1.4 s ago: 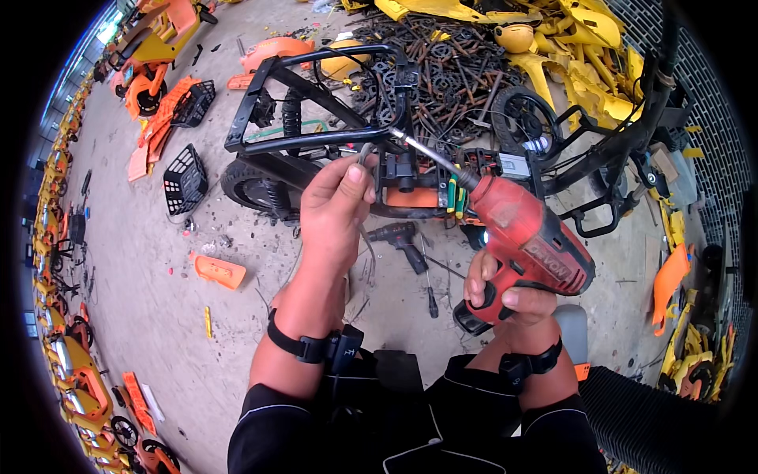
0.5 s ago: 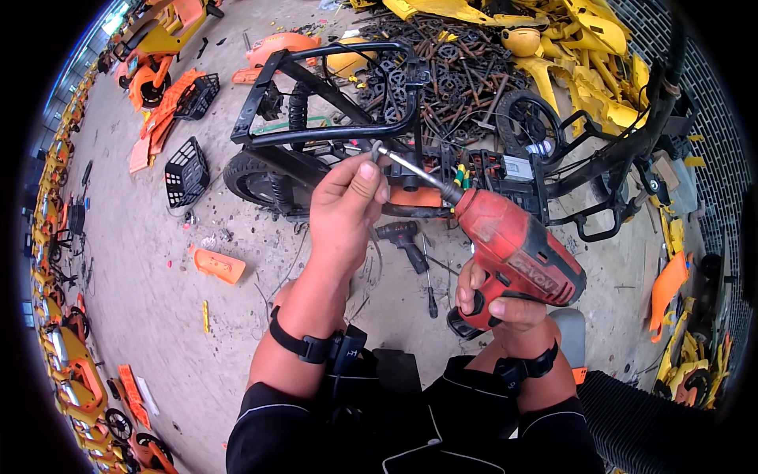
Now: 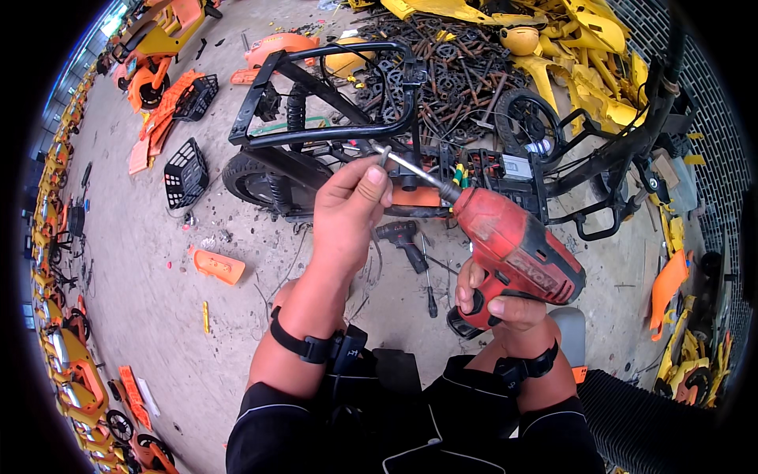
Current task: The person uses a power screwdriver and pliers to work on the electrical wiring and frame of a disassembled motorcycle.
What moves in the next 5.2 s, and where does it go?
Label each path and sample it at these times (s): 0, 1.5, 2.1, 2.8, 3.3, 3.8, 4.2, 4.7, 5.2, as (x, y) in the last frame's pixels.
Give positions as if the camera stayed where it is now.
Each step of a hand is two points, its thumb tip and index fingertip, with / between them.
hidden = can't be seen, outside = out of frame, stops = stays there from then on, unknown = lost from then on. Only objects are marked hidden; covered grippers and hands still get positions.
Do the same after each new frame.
U-shaped bent metal rod: (380, 180) (374, 182) (378, 184) (406, 194) (383, 178) (421, 217) (404, 201) (410, 205) (401, 197)
left hand: (375, 164)/(388, 158) (369, 164)/(385, 159) (377, 166)/(390, 163) (405, 189)/(411, 181) (385, 170)/(391, 164) (418, 202)/(424, 191) (404, 186)/(408, 177) (408, 189)/(414, 183) (402, 182)/(408, 176)
right hand: (497, 311)/(475, 275) (496, 313)/(474, 278) (494, 314)/(473, 275) (491, 313)/(470, 275) (491, 313)/(473, 278) (484, 311)/(467, 277) (488, 307)/(469, 274) (489, 305)/(469, 271) (482, 301)/(464, 269)

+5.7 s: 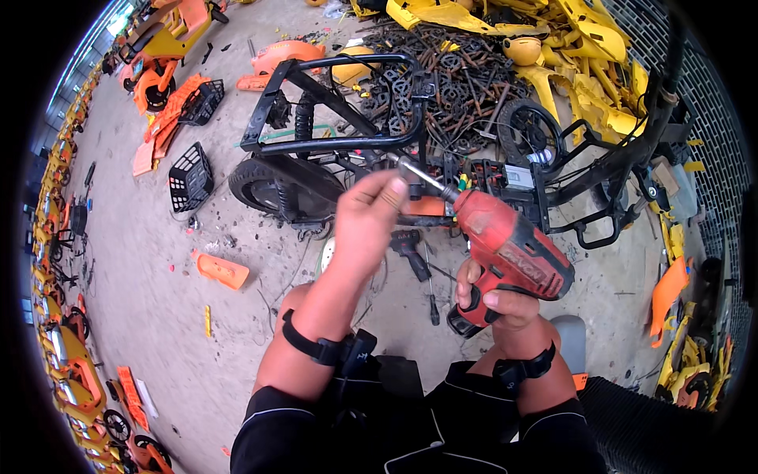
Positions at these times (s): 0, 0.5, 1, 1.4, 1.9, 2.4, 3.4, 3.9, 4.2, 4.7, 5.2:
red cordless impact driver: (506, 245) (504, 245) (502, 246) (501, 251) (498, 249) (548, 229) (495, 237) (490, 250) (497, 240) stops
U-shaped bent metal rod: (400, 192) (432, 219) (430, 219) (430, 222) (428, 219) (363, 198) (372, 185) (377, 188) (382, 183) (376, 174) (371, 177)
left hand: (407, 184)/(415, 180) (434, 206)/(439, 199) (433, 207)/(436, 200) (424, 205)/(431, 199) (426, 209)/(431, 203) (356, 177)/(374, 176) (368, 174)/(386, 168) (376, 175)/(390, 168) (380, 168)/(395, 163) (372, 163)/(391, 154) (365, 164)/(383, 159)
right hand: (493, 302)/(473, 270) (489, 300)/(469, 272) (486, 300)/(467, 273) (488, 305)/(468, 275) (483, 302)/(463, 275) (542, 282)/(511, 252) (497, 294)/(455, 264) (476, 303)/(448, 261) (492, 299)/(458, 267) (497, 296)/(462, 263) (496, 301)/(466, 271)

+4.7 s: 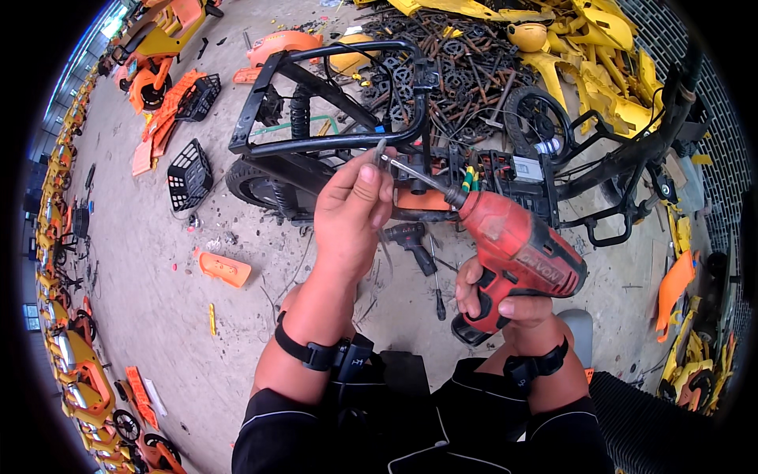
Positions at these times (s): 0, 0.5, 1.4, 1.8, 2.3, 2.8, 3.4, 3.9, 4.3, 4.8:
red cordless impact driver: (514, 246) (514, 248) (519, 250) (519, 250) (519, 251) (517, 252) (514, 253) (514, 254) (528, 256) (530, 228)
U-shaped bent metal rod: (375, 175) (369, 178) (373, 181) (375, 182) (374, 181) (375, 180) (375, 182) (382, 183) (355, 184) (382, 176)
right hand: (508, 310)/(470, 272) (506, 314)/(475, 280) (508, 315)/(480, 281) (509, 316)/(482, 281) (506, 316)/(481, 284) (502, 317)/(479, 284) (498, 316)/(476, 284) (497, 317)/(476, 284) (513, 317)/(491, 284) (536, 279)/(491, 250)

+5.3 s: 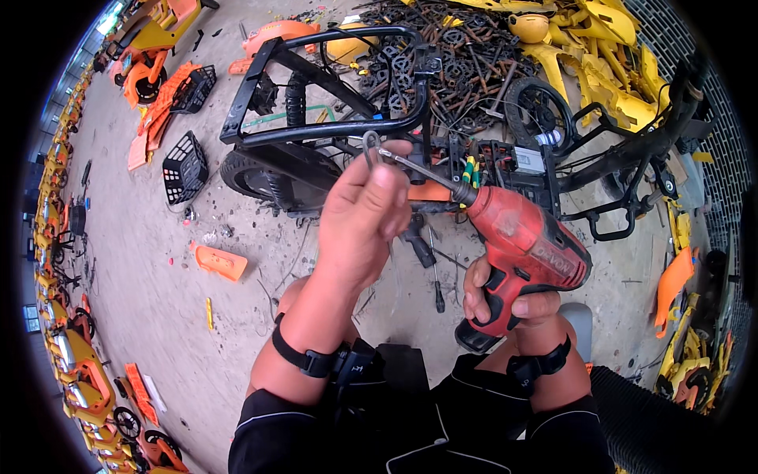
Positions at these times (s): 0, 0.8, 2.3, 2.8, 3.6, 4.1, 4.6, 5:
red cordless impact driver: (522, 242) (491, 282) (457, 306) (457, 307) (469, 306) (468, 307) (445, 304) (435, 301)
U-shaped bent metal rod: (375, 166) (381, 174) (387, 194) (387, 194) (391, 204) (363, 203) (421, 206) (415, 208)
left hand: (380, 162)/(406, 148) (383, 163)/(421, 192) (396, 195)/(417, 216) (395, 196)/(417, 217) (347, 166)/(421, 166) (338, 156)/(367, 154) (400, 171)/(445, 191) (394, 168)/(419, 211)
right hand: (524, 313)/(477, 275) (475, 303)/(459, 272) (469, 303)/(471, 265) (469, 301)/(471, 265) (474, 304)/(478, 266) (474, 308)/(479, 269) (461, 303)/(461, 266) (455, 295)/(453, 263)

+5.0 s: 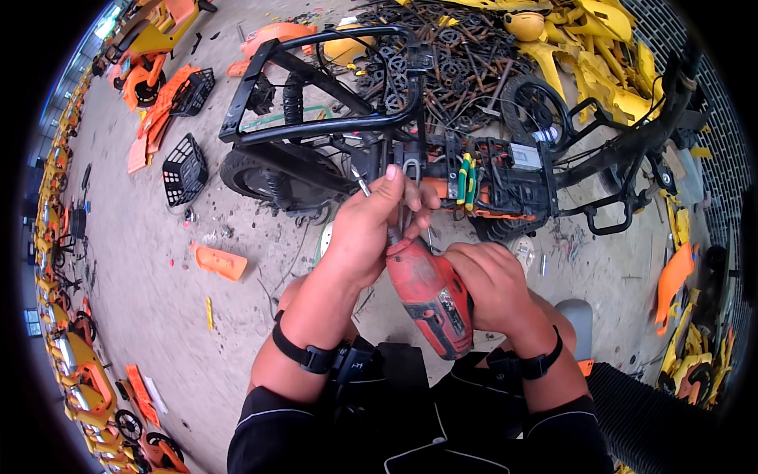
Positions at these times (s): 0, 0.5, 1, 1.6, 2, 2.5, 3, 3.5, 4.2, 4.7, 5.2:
red cordless impact driver: (430, 294) (427, 290) (427, 290) (429, 290) (521, 221) (569, 207) (570, 209) (545, 226) (535, 232) (524, 233) (522, 230)
U-shaped bent metal rod: (409, 201) (402, 199) (400, 199) (373, 209) (396, 202) (442, 212) (469, 219) (403, 178) (384, 167) (405, 175) (395, 169)
left hand: (387, 163)/(412, 205) (383, 162)/(408, 201) (383, 162)/(409, 200) (344, 162)/(398, 179) (358, 165)/(416, 153) (454, 252)/(469, 171) (474, 220)/(491, 187) (406, 150)/(423, 143) (390, 149)/(414, 158) (418, 172)/(428, 169) (393, 157)/(411, 169)
right hand: (451, 289)/(448, 257) (448, 286)/(444, 253) (449, 286)/(444, 252) (454, 285)/(451, 250) (504, 237)/(507, 209) (539, 217)/(550, 192) (544, 230)/(544, 196) (534, 284)/(506, 234) (523, 288)/(494, 228) (507, 287)/(484, 231) (511, 292)/(486, 254)

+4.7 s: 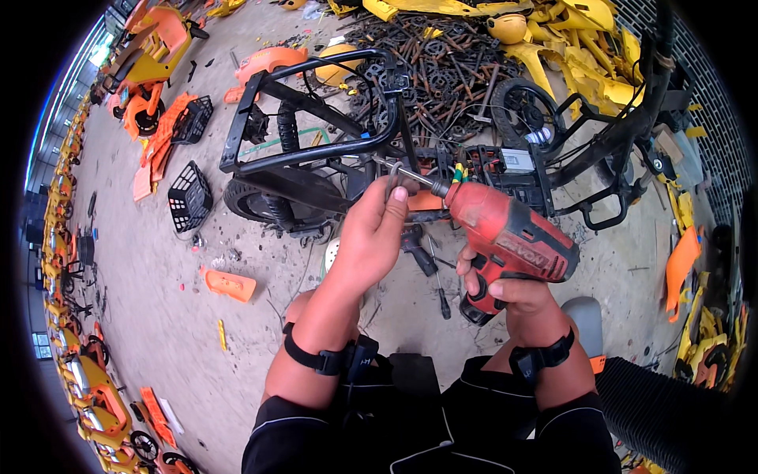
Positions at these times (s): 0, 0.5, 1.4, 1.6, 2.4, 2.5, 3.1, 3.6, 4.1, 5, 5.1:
U-shaped bent metal rod: (392, 192) (381, 187) (389, 180) (405, 197) (424, 202) (386, 180) (424, 199) (405, 197) (394, 192) (390, 191) (380, 194)
left hand: (403, 188)/(414, 184) (377, 177)/(396, 186) (391, 173)/(409, 190) (399, 182)/(416, 200) (407, 183)/(422, 200) (395, 172)/(413, 189) (403, 178)/(417, 199) (392, 182)/(409, 201) (393, 179)/(409, 201) (386, 174)/(398, 194) (373, 166)/(387, 187)
right hand: (496, 290)/(471, 238) (498, 294)/(474, 260) (499, 291)/(475, 256) (495, 291)/(473, 257) (495, 286)/(474, 251) (497, 284)/(474, 246) (492, 281)/(469, 245) (482, 281)/(463, 243) (487, 280)/(465, 243) stops

